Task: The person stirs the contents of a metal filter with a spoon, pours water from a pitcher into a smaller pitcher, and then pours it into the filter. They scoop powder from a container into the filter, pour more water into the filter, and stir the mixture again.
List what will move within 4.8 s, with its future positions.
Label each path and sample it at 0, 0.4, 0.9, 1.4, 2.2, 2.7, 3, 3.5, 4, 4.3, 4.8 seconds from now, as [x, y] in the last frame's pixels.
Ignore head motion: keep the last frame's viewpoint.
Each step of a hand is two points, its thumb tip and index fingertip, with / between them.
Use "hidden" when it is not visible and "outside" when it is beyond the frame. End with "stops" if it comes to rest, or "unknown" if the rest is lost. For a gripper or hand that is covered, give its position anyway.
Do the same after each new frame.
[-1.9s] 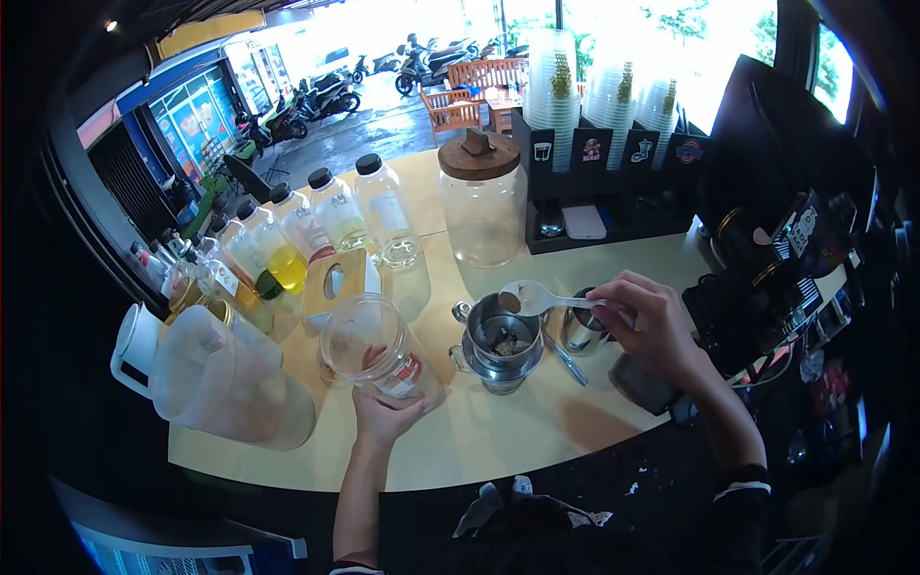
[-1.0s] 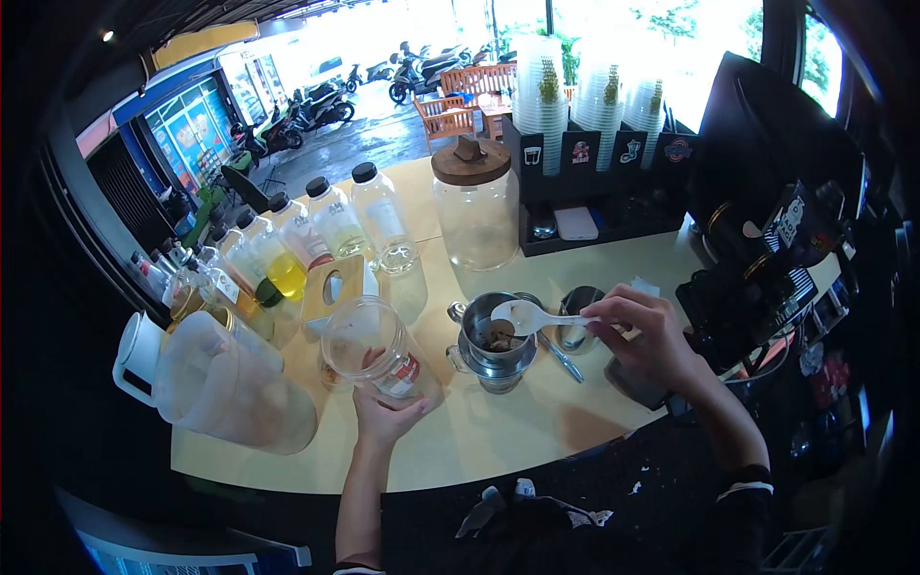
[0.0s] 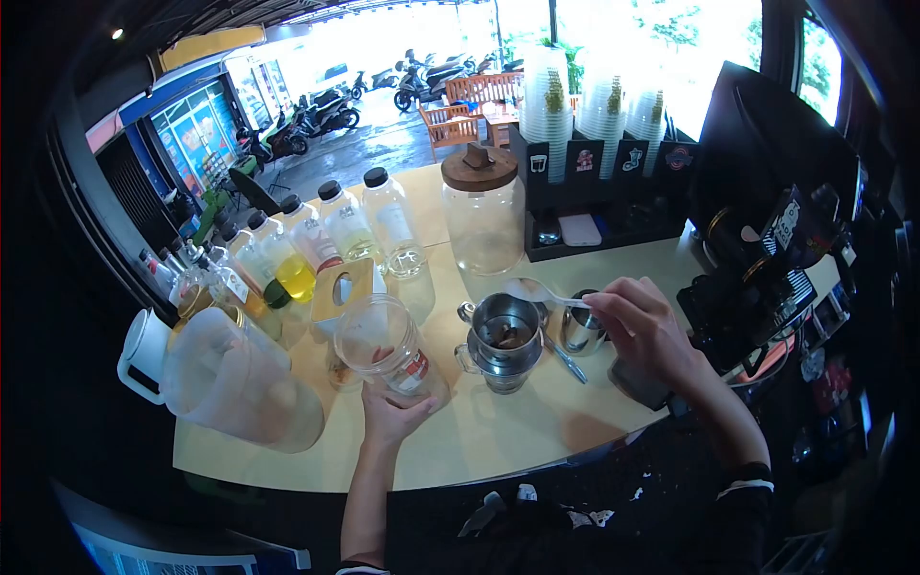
white plastic spoon: [548, 296] [393, 313] [360, 318] hidden hidden hidden hidden hidden hidden hidden hidden
clear powder jar with red label: [392, 355] [395, 355] [396, 330] stops
small steel pitcher: [581, 323] [581, 323] [581, 323] [581, 323] [597, 392] [406, 433] [384, 430] [384, 425] [390, 428] [399, 425] [406, 428]
large translucent plastic pitcher: [240, 382] [240, 382] [240, 382] [240, 382] [240, 382] [240, 382] [244, 385] [240, 382] [261, 394] [270, 390] [287, 393]
left hand: [432, 399]/[386, 349] [434, 400]/[378, 347] [428, 379]/[374, 334] [451, 380]/[398, 353] [418, 431]/[377, 404] [206, 440]/[196, 420] [152, 386]/[172, 350] [154, 349]/[172, 325] [199, 360]/[207, 323] [215, 361]/[220, 325] [256, 375]/[257, 337]
right hand: [599, 312]/[591, 300] [482, 298]/[450, 284] [446, 295]/[415, 283] [624, 301]/[623, 295] [641, 358]/[637, 363] [432, 409]/[436, 418] [411, 410]/[416, 422] [409, 411]/[407, 411] [416, 413]/[418, 419] [425, 410]/[429, 416] [430, 413]/[437, 419]

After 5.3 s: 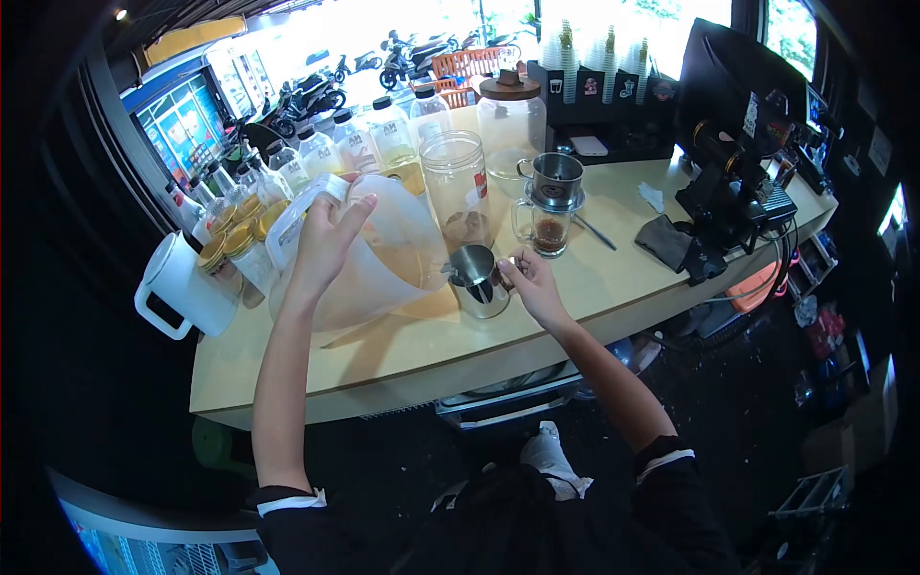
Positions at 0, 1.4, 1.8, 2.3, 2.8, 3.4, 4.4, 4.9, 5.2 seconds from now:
small steel pitcher: [477, 279] [476, 280] [477, 280] [477, 281] [476, 281] [477, 281] [472, 285] [443, 264] [439, 255]
large translucent plastic pitcher: [361, 253] [363, 259] [362, 259] [363, 259] [363, 259] [364, 259] [357, 261] [322, 258] [340, 252]
left hand: [368, 193]/[360, 174] [372, 197]/[362, 179] [375, 196]/[364, 177] [378, 197]/[362, 178] [375, 198]/[364, 179] [377, 197]/[364, 178] [361, 207]/[352, 180] [249, 207]/[254, 185] [250, 213]/[261, 195]
right hand: [500, 259]/[503, 266] [494, 256]/[502, 266] [493, 257]/[501, 267] [493, 257]/[504, 270] [492, 257]/[502, 271] [492, 257]/[503, 271] [496, 259]/[499, 269] [475, 230]/[478, 239] [477, 219]/[476, 226]

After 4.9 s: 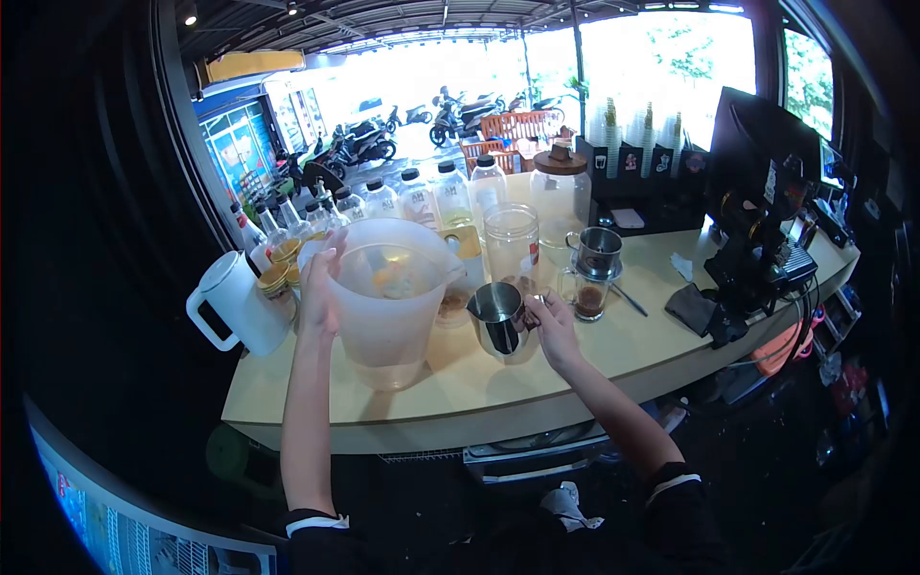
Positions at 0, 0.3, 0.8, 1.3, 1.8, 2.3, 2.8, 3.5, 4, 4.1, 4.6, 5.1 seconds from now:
small steel pitcher: [499, 319] [498, 311] [591, 292] [662, 221] [641, 204] [635, 204] [632, 202] [635, 196] [631, 196] [628, 196] [629, 193] [634, 191]
left hand: [332, 245]/[334, 226] [327, 250]/[336, 236] [362, 327]/[339, 313] [593, 275]/[567, 242] [601, 280]/[556, 244] stops
right hand: [528, 293]/[530, 300] [531, 283]/[530, 289] [624, 265]/[629, 274] [677, 202]/[684, 211] [643, 184]/[655, 186] [635, 187]/[647, 187] [632, 188]/[642, 186] [633, 182]/[643, 180] [630, 181]/[641, 179] [627, 181]/[639, 179] [625, 178]/[637, 177] [630, 176]/[644, 176]

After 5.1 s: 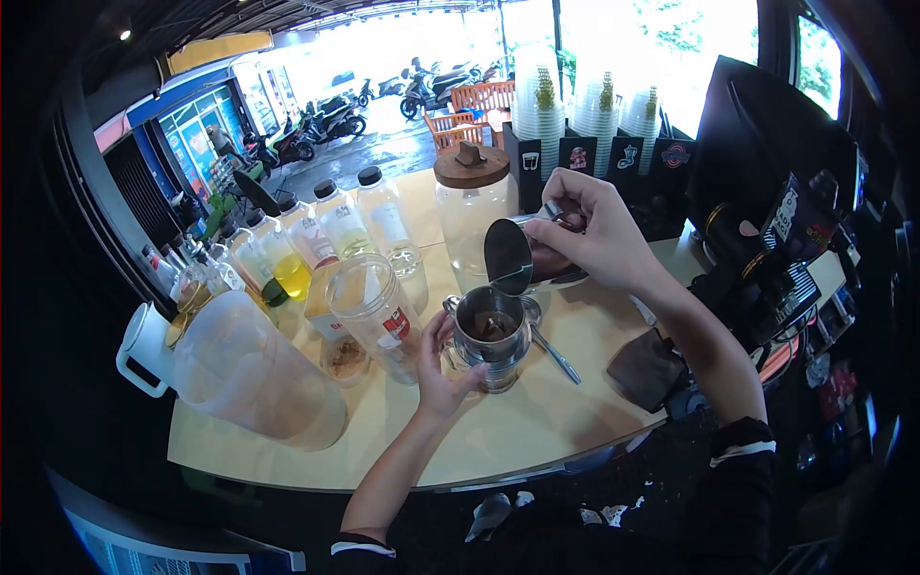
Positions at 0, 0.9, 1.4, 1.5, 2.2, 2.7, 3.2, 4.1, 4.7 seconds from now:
small steel pitcher: [530, 253] [539, 253] [503, 254] [501, 253] [550, 257] [574, 295] [555, 287] stops
metal spoon: [551, 348] [551, 348] [551, 348] [551, 348] [551, 348] [551, 348] [551, 348] [546, 300] [506, 315]
right hand: [526, 223]/[557, 219] [539, 222]/[566, 211] [510, 230]/[537, 223] [506, 233]/[536, 224] [562, 223]/[581, 225] [591, 270]/[602, 276] [598, 286]/[607, 285] [587, 311]/[583, 302] [515, 328]/[514, 310]

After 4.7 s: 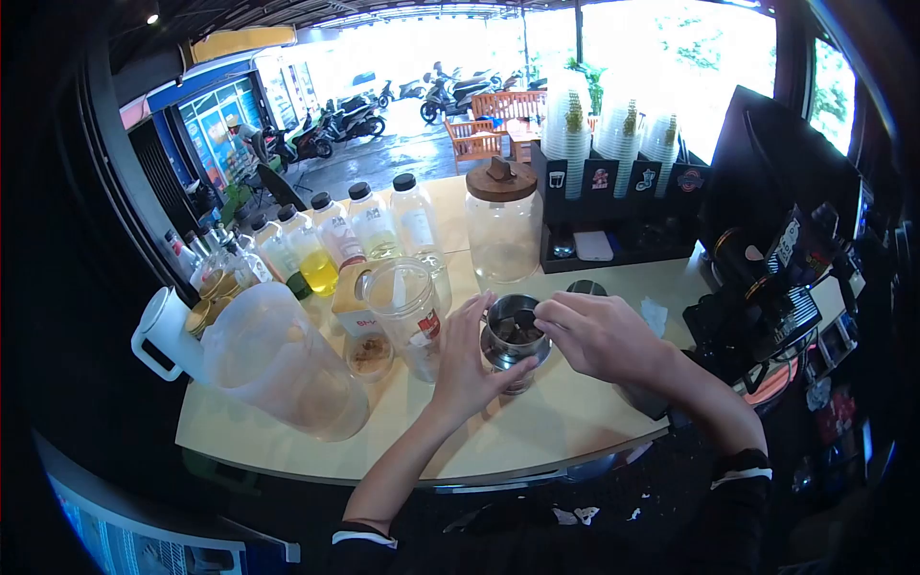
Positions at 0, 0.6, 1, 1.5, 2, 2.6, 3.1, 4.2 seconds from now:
metal spoon: [540, 321] [548, 330] [542, 330] [551, 323] [560, 328] [570, 307] [564, 310] [548, 333]
metal drip coffee filter: [515, 329] [516, 328] [515, 327] [516, 326] [518, 322] [519, 317] [512, 313] [526, 309]
left hand: [530, 359]/[487, 290] [535, 350]/[498, 269] [532, 353]/[503, 269] [526, 356]/[509, 264] [518, 351]/[529, 265] [513, 349]/[538, 270] [506, 347]/[521, 261] [531, 337]/[544, 248]
right hand: [545, 332]/[545, 317] [559, 348]/[553, 327] [553, 352]/[548, 332] [566, 345]/[556, 322] [579, 355]/[563, 333] [589, 310]/[575, 318] [573, 327]/[560, 307] [558, 353]/[547, 336]

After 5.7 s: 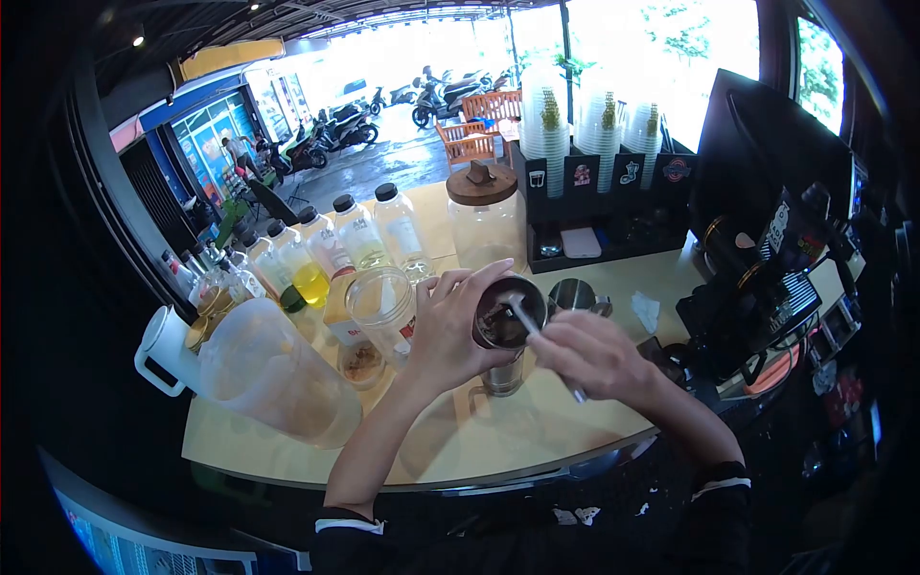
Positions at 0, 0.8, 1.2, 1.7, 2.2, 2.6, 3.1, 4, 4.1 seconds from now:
metal spoon: [538, 338] [531, 338] [524, 335] [527, 313] [530, 302] [538, 291] [547, 284] [547, 307] [556, 291]
metal drip coffee filter: [507, 315] [499, 307] [493, 312] [485, 319] [487, 316] [494, 318] [494, 311] [503, 308] [504, 309]
left hand: [514, 347]/[508, 258] [501, 341]/[497, 259] [495, 347]/[494, 267] [492, 354]/[487, 272] [485, 350]/[495, 276] [491, 350]/[501, 276] [494, 347]/[498, 257] [505, 339]/[508, 262] [496, 337]/[507, 261]
right hand: [544, 357]/[538, 335] [545, 356]/[526, 330] [530, 366]/[519, 341] [529, 317]/[520, 315] [533, 289]/[522, 306] [541, 271]/[531, 289] [549, 276]/[544, 278] [540, 305]/[544, 302] [542, 304]/[547, 301]

